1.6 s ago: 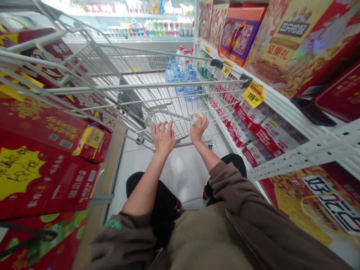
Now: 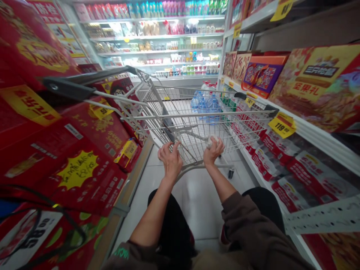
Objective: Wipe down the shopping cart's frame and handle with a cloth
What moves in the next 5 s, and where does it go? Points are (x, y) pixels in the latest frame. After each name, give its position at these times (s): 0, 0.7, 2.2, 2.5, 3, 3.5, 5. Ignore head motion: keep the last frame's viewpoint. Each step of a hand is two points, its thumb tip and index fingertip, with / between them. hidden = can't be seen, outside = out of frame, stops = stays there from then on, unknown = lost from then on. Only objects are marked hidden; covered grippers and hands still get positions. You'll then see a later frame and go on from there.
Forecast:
white cleaning cloth: (210, 143) (192, 149) (173, 139) (175, 141) (172, 141) (171, 146) (187, 153)
left hand: (177, 152)/(178, 143) (169, 153)/(172, 144) (151, 143)/(155, 138) (155, 140)/(157, 135) (158, 135)/(159, 132) (163, 139)/(162, 134) (184, 144)/(186, 142)
right hand: (211, 146)/(208, 139) (193, 152)/(187, 145) (173, 143)/(167, 139) (173, 145)/(168, 141) (170, 145)/(165, 141) (167, 152)/(163, 149) (180, 154)/(177, 150)

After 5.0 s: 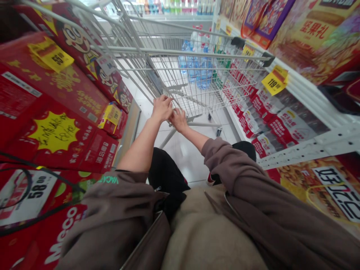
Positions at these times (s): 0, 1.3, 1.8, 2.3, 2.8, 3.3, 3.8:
white cleaning cloth: (175, 113) (178, 112) (185, 106) (185, 108) (191, 107) (194, 111) (196, 117)
left hand: (171, 102)/(173, 101) (167, 101)/(168, 105) (177, 101)/(177, 104) (171, 101)/(174, 103) (185, 101)/(185, 99) (181, 102)/(182, 102) (178, 103)/(179, 102)
right hand: (167, 114)/(164, 110) (176, 115)/(173, 113) (180, 112)/(176, 110) (181, 114)/(177, 112) (187, 110)/(184, 107) (192, 113)/(188, 111) (194, 119)/(190, 117)

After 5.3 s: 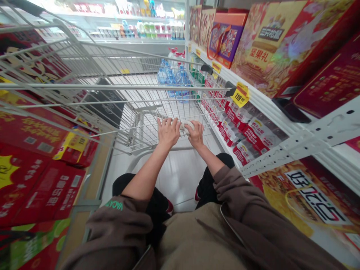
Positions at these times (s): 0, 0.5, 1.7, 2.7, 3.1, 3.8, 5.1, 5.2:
metal wire shopping cart: (145, 94) (146, 93) (151, 92) (154, 91) (157, 91) (157, 91) (139, 93) (137, 94)
white cleaning cloth: (190, 127) (191, 128) (206, 125) (221, 123) (211, 123) (225, 113) (187, 91) (191, 89)
left hand: (180, 123)/(178, 118) (182, 123)/(179, 119) (194, 122)/(191, 116) (194, 124)/(191, 116) (194, 124)/(191, 116) (195, 124)/(191, 116) (178, 92)/(178, 87) (171, 91)/(171, 86)
right hand: (190, 129)/(184, 126) (191, 130)/(185, 127) (207, 129)/(201, 125) (224, 127)/(222, 119) (213, 127)/(209, 119) (223, 119)/(229, 110) (193, 98)/(186, 84) (197, 100)/(189, 86)

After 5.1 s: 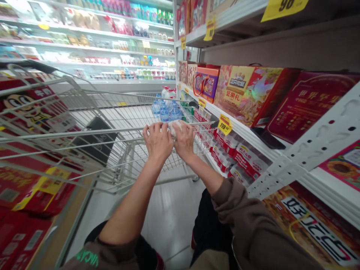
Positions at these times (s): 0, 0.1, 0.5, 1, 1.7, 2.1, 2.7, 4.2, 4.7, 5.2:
metal wire shopping cart: (132, 135) (130, 135) (126, 137) (125, 138) (118, 140) (121, 138) (121, 134) (105, 124) (66, 116) (4, 119)
white cleaning cloth: (177, 127) (181, 125) (169, 126) (153, 127) (161, 125) (139, 127) (115, 131) (105, 106) (70, 106) (89, 122)
left hand: (168, 131)/(168, 125) (162, 131)/(162, 125) (151, 133)/(154, 124) (117, 137)/(121, 125) (107, 138)/(105, 130) (121, 140)/(122, 128) outside outside unknown
right hand: (183, 133)/(176, 122) (187, 134)/(179, 123) (177, 134)/(170, 121) (158, 136)/(149, 122) (167, 133)/(160, 120) (145, 134)/(136, 123) (121, 138)/(111, 122) (126, 115)/(87, 91) (83, 105)/(51, 111) (107, 121)/(53, 133)

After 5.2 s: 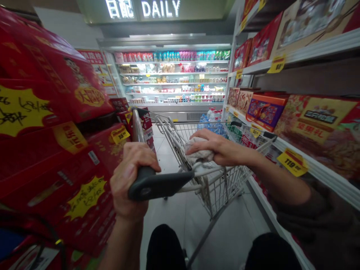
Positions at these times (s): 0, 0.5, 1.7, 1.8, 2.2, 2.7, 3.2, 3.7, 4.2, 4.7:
metal wire shopping cart: (205, 161) (208, 170) (212, 165) (213, 166) (222, 162) (217, 159) (216, 148) (216, 142) (221, 145) (222, 147)
white cleaning cloth: (200, 151) (196, 148) (245, 161) (250, 160) (266, 169) (299, 154) (297, 134) (235, 124) (285, 121) (261, 120)
left hand: (130, 164)/(158, 174) (128, 160)/(157, 169) (154, 134)/(170, 150) (160, 135)/(175, 150) (188, 133)/(194, 145) (226, 125)/(221, 134) (197, 114)/(194, 123) (211, 116)/(209, 121) (219, 117)/(216, 123) (215, 116)/(215, 124)
right hand: (207, 151)/(184, 156) (203, 147)/(184, 153) (248, 174)/(234, 155) (252, 174)/(239, 152) (264, 178)/(265, 148) (272, 164)/(258, 146) (284, 143)/(281, 123) (225, 132)/(223, 116) (279, 128)/(274, 118) (270, 127)/(257, 121)

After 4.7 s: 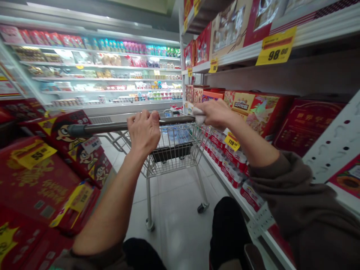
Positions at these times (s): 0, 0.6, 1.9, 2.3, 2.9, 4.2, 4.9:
metal wire shopping cart: (170, 143) (170, 146) (169, 145) (170, 146) (170, 145) (177, 146) (164, 145)
white cleaning cloth: (199, 114) (183, 124) (196, 116) (169, 122) (210, 119) (176, 124) (140, 131)
left hand: (155, 115)/(160, 122) (161, 116)/(164, 122) (139, 135)/(130, 135) (152, 135)/(143, 133) (137, 135)/(137, 135) (156, 134)/(150, 121) (91, 138)/(119, 139)
right hand: (206, 119)/(197, 115) (178, 133)/(177, 117) (204, 124)/(195, 117) (174, 128)/(167, 123) (212, 125)/(207, 112) (180, 133)/(168, 121) (149, 138)/(130, 128)

